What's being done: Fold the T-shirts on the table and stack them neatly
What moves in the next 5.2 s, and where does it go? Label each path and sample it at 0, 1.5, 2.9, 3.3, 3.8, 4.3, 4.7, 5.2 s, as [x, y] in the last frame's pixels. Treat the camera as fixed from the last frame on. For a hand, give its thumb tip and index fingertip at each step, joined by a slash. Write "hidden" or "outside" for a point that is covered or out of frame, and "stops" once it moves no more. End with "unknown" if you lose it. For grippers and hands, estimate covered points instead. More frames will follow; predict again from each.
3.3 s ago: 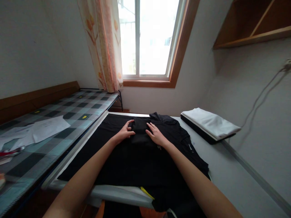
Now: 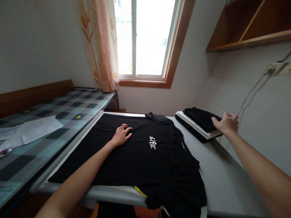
black T-shirt with white and yellow print: [136, 154] [139, 138] [144, 128] [148, 128] [149, 129] [151, 128] [148, 124] [149, 127]
white T-shirt: [121, 189] [130, 165] [154, 150] stops
left hand: [131, 134]/[132, 129] [120, 132]/[119, 126] [147, 144]/[149, 142] [148, 152]/[161, 153] [156, 158]/[158, 158] [147, 158]/[155, 156] [150, 138]/[153, 136] [153, 154]/[157, 150]
right hand: [212, 115]/[222, 111] [161, 135]/[162, 128] [175, 130]/[173, 131] [175, 131]/[173, 132] [174, 130]/[173, 132] [165, 135]/[166, 138] [168, 132]/[167, 135] [165, 135]/[164, 135]

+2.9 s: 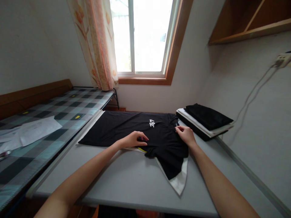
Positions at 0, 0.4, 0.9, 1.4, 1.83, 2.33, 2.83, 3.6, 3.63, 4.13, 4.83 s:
left hand: [147, 144]/[149, 141] [148, 152]/[161, 153] [156, 159]/[158, 158] [147, 158]/[155, 156] [150, 137]/[153, 135] [153, 154]/[158, 150] unknown
right hand: [176, 128]/[174, 130] [176, 129]/[174, 131] [175, 129]/[174, 130] [166, 134]/[167, 137] [168, 131]/[168, 133] [166, 134]/[164, 134] [172, 126]/[167, 130] [169, 135]/[167, 133] [168, 135]/[166, 133] [166, 133]/[163, 130] [168, 132]/[170, 133]

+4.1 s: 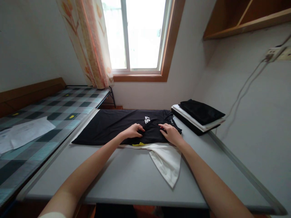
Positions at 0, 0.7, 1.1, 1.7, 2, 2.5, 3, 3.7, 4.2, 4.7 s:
black T-shirt with white and yellow print: [133, 122] [135, 126] [134, 124] [132, 125] [132, 125] [133, 126] [133, 126] [134, 134] [132, 134] [133, 125]
left hand: [142, 136]/[146, 132] [144, 147]/[147, 144] [139, 135]/[140, 133] [139, 141]/[144, 143] [142, 142]/[146, 137] [136, 150]/[141, 141] [93, 140]/[99, 137] [78, 158]/[82, 155] [68, 154]/[72, 154] [94, 121]/[92, 123]
right hand: [161, 129]/[158, 126] [163, 128]/[165, 129] [154, 126]/[155, 124] [150, 123]/[148, 122] [160, 141]/[156, 134] [176, 140]/[171, 137] [176, 138]/[171, 135] [187, 150]/[180, 148] [184, 151]/[179, 150] [176, 127]/[175, 129]

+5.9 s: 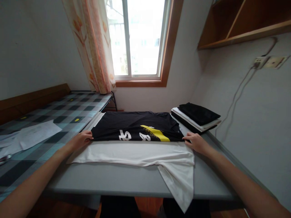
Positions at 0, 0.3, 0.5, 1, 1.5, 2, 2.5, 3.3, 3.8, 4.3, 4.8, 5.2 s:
black T-shirt with white and yellow print: [136, 127] [136, 132] [137, 132] [137, 133] [137, 133] [137, 133] [136, 133] [136, 134] [135, 134] [137, 136] [141, 136] [140, 136]
white T-shirt: [137, 152] [136, 166] stops
left hand: [90, 140]/[91, 142] [87, 144]/[87, 146] [95, 136]/[97, 135] [98, 133]/[98, 132] [96, 133]/[95, 133] [98, 132]/[99, 131] [105, 137]/[106, 131] [105, 136]/[106, 131] [105, 136]/[106, 132] [132, 123]/[132, 121] [148, 118]/[149, 118] [147, 118]/[148, 114]
right hand: [186, 141]/[182, 141] [184, 144]/[184, 146] [179, 140]/[179, 140] [181, 139]/[180, 141] [148, 132]/[149, 135] [143, 128]/[145, 130] [158, 115]/[158, 115] [157, 112]/[155, 110] [164, 126]/[158, 123] [169, 122]/[170, 117] [169, 119]/[168, 119] [172, 121]/[169, 119]

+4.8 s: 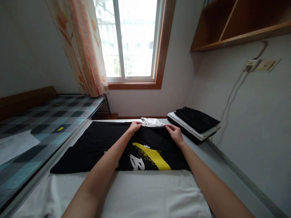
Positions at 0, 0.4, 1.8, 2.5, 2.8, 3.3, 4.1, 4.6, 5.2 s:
black T-shirt with white and yellow print: [135, 147] [133, 147] [133, 147] [132, 147] [131, 147] [130, 152] stops
left hand: [143, 125]/[143, 125] [141, 125]/[142, 120] [98, 125]/[102, 122] [94, 122]/[95, 123] [89, 124]/[93, 124] [68, 155]/[74, 152] [113, 146]/[115, 140] [111, 143]/[111, 136] [86, 137]/[81, 137]
right hand: [165, 126]/[164, 126] [168, 128]/[165, 126] [167, 129]/[166, 127] [168, 129]/[167, 128] [167, 128]/[167, 128] [178, 147]/[176, 147] [142, 143]/[140, 137] [157, 146]/[157, 136] [165, 143]/[165, 137]

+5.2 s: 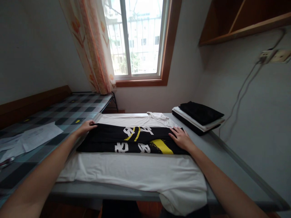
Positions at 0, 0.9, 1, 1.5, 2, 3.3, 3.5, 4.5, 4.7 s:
black T-shirt with white and yellow print: [137, 139] [144, 140] [145, 140] [147, 140] stops

